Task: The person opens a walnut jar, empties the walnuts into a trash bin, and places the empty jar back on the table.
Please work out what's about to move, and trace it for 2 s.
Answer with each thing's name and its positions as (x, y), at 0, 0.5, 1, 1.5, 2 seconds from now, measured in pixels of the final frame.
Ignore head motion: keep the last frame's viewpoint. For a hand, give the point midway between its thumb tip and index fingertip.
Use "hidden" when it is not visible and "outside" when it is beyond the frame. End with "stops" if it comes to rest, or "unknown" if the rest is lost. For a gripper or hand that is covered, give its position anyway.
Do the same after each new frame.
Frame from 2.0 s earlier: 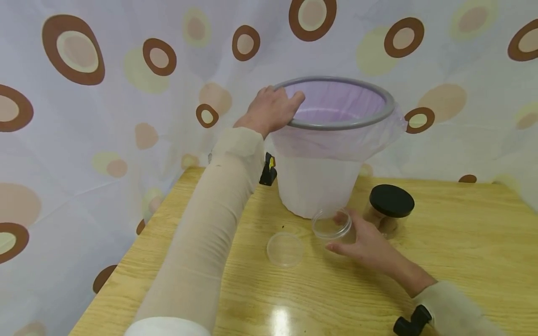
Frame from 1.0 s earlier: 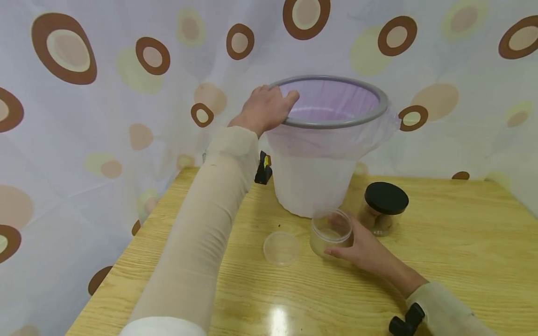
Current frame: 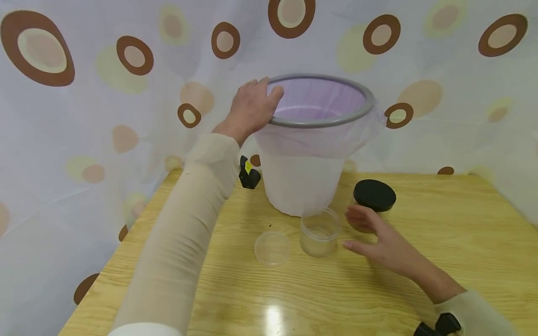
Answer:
left hand: (280, 86) (290, 84) (323, 91) (357, 99) (391, 112)
right hand: (348, 221) (365, 225) (381, 226) (391, 225) (395, 221)

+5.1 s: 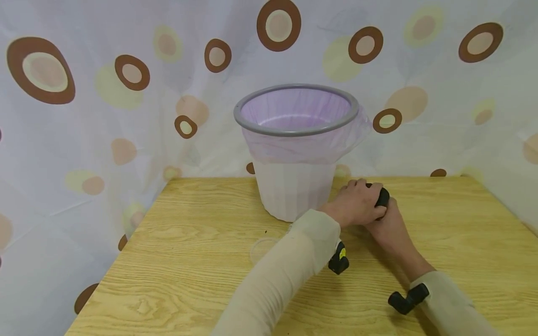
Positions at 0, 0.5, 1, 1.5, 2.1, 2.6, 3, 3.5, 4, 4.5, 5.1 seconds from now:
clear walnut jar: hidden hidden hidden hidden (383, 224) (364, 224) (356, 225) (349, 222) (347, 226) (344, 226) (348, 227)
black jar lid: (381, 197) (384, 198) (384, 201) (383, 207) (366, 214) (345, 220) (336, 221) (328, 219) (325, 225) stops
left hand: (384, 197) (390, 192) (392, 194) (394, 201) (378, 210) (358, 216) (348, 217) (340, 213) (337, 225) (332, 222) (335, 228)
right hand: (360, 206) (367, 201) (377, 201) (376, 205) (361, 216) (349, 219) (343, 220) (340, 219) (336, 224) stops

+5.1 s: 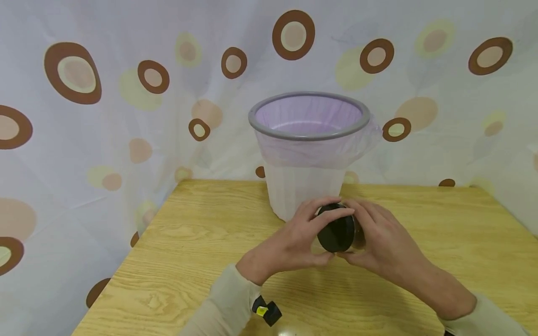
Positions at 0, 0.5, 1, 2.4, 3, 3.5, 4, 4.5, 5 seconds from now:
clear walnut jar: (358, 231) (355, 230) (352, 228) (355, 232) (351, 228) (348, 226) (345, 224) (346, 224) (349, 222)
black jar lid: (335, 229) (334, 228) (330, 227) (332, 229) (328, 227) (324, 227) (301, 221) (270, 217) (251, 219)
left hand: (345, 230) (344, 227) (341, 224) (343, 233) (339, 226) (335, 226) (314, 218) (284, 214) (266, 215)
right hand: (345, 226) (344, 227) (343, 224) (344, 226) (342, 224) (345, 224) (350, 222) (351, 223) (355, 219)

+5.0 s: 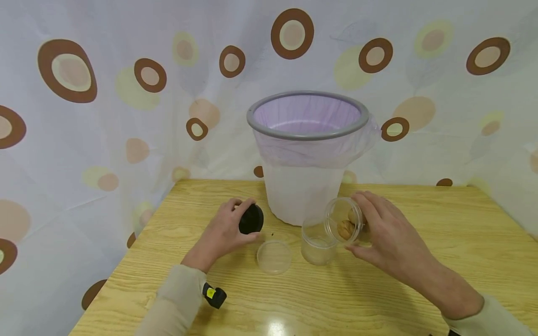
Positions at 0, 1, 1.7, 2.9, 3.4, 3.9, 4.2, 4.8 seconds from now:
clear walnut jar: (348, 222) (360, 208) (370, 197) (375, 172) (373, 155) (372, 142) (373, 133) (377, 115)
black jar lid: (250, 219) (240, 224) (239, 226) (236, 230) stops
walnuts: (347, 227) (360, 213) (370, 202) (373, 177) (372, 163) (369, 150) (372, 142) (375, 124)
left hand: (264, 215) (257, 220) (257, 221) (257, 145) (275, 114) (289, 104) (293, 102) (294, 110)
right hand: (354, 220) (366, 208) (374, 198) (377, 174) (376, 162) (375, 148) (377, 140) (379, 122)

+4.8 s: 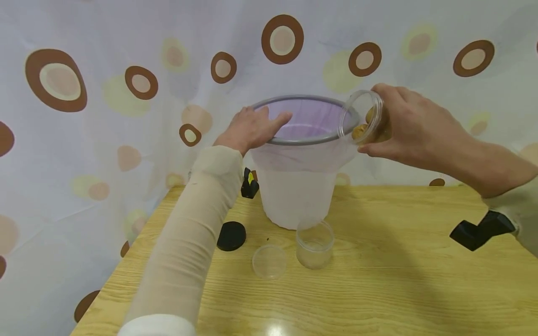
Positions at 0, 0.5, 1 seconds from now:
clear walnut jar: (366, 119) (354, 105) (345, 97)
walnuts: (365, 127) (354, 117) (350, 111)
right hand: (368, 125) (359, 109) (355, 107)

